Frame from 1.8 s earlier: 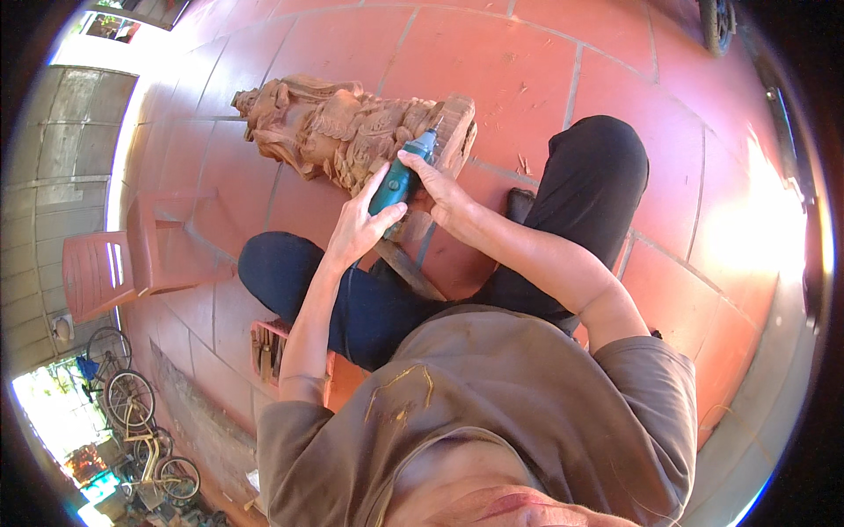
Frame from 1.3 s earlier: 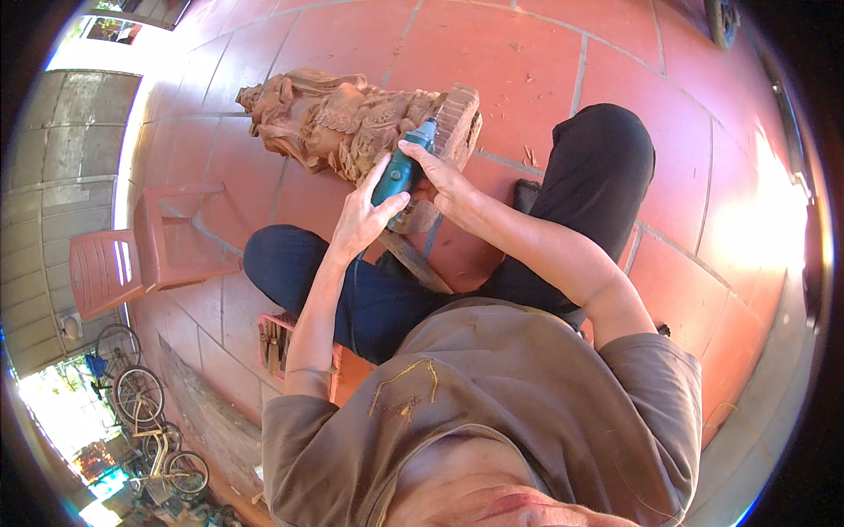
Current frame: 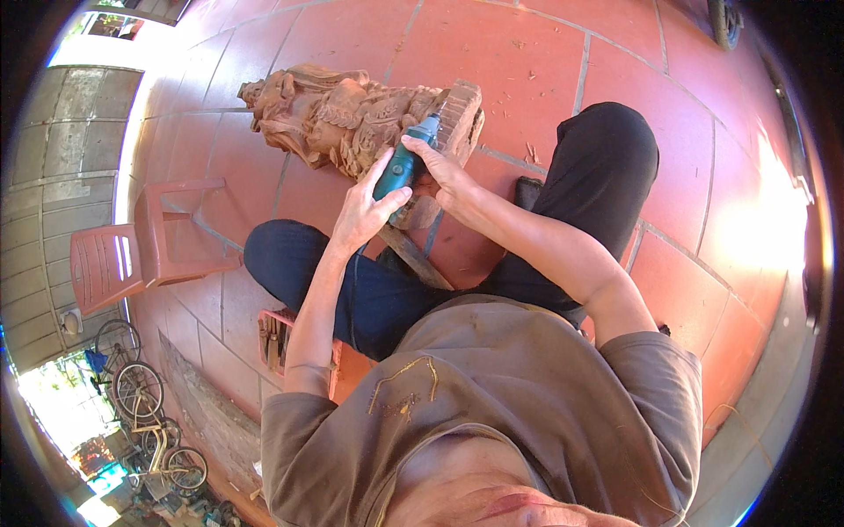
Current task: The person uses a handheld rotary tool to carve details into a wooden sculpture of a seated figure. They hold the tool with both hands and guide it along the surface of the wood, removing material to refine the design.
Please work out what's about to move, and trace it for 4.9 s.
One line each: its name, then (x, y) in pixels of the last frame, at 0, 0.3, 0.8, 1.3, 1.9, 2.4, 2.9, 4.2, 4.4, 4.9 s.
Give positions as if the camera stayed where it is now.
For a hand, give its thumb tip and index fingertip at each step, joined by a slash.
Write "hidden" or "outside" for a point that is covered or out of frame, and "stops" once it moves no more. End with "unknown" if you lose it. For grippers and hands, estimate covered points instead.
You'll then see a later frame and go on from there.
left hand: (408, 192)/(389, 153) (411, 194)/(396, 155) (414, 197)/(399, 155) (406, 193)/(390, 154) (411, 178)/(393, 134) (416, 184)/(404, 145) stops
right hand: (404, 138)/(405, 153) (410, 141)/(411, 152) (415, 142)/(417, 151) (403, 140)/(407, 152) (410, 123)/(408, 139) (417, 129)/(417, 140) (420, 127)/(420, 139) (422, 128)/(425, 138) (421, 127)/(420, 137) (417, 126)/(417, 138)

